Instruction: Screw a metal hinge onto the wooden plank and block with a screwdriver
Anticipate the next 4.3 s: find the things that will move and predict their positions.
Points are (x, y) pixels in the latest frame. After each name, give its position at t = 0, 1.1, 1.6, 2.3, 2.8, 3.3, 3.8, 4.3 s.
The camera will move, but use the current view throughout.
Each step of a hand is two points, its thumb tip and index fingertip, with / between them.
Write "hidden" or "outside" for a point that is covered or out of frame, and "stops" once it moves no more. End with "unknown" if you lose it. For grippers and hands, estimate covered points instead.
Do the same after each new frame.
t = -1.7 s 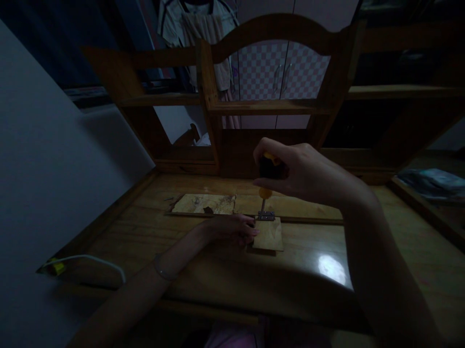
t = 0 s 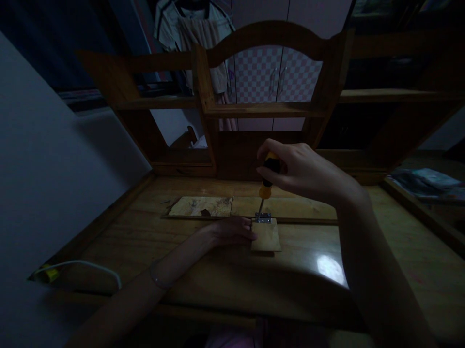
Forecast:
left hand: (260, 240)/(264, 232) (261, 239)/(264, 233) (259, 223)/(265, 226) stops

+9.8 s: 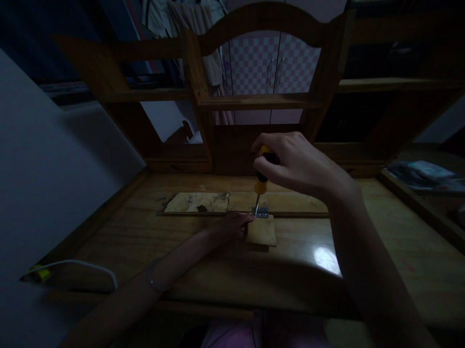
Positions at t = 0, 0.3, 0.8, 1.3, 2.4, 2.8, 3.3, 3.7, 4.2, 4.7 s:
right hand: (258, 158)/(255, 160) (255, 154)/(261, 157) (259, 159)/(256, 161) (259, 166)/(254, 162) (257, 165)/(253, 159) (257, 166)/(250, 158) (257, 165)/(255, 159) (257, 169)/(248, 160) (246, 164)/(246, 151) (253, 166)/(245, 157)

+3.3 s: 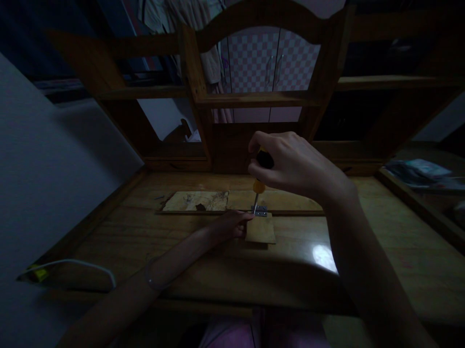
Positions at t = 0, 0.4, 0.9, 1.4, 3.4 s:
left hand: (257, 217)/(261, 220) (250, 233)/(260, 228) (253, 232)/(261, 227) (250, 233)/(261, 229) (246, 231)/(261, 224)
right hand: (255, 163)/(254, 158) (255, 167)/(246, 159) (244, 162)/(244, 149) (251, 164)/(243, 156) (255, 169)/(250, 168)

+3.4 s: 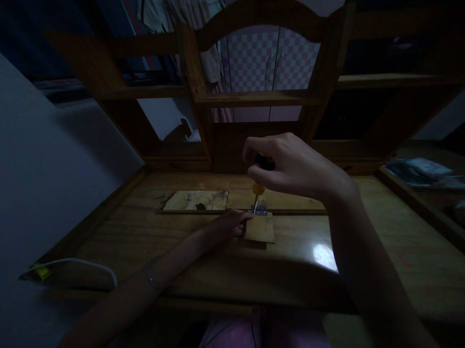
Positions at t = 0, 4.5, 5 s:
right hand: (254, 168)/(250, 167) (255, 159)/(254, 157) (254, 162)/(251, 160)

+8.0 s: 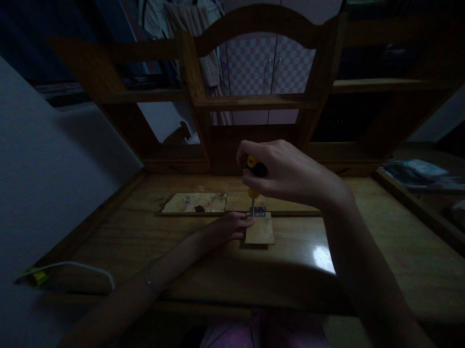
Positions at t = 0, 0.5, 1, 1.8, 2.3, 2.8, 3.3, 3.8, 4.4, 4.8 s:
right hand: (250, 174)/(243, 169) (253, 166)/(251, 163) (253, 168)/(247, 168) (246, 167)/(246, 164) (252, 168)/(247, 166) (251, 171)/(243, 164) (250, 165)/(250, 159) (245, 161)/(259, 164) (247, 161)/(239, 158) (250, 170)/(241, 153)

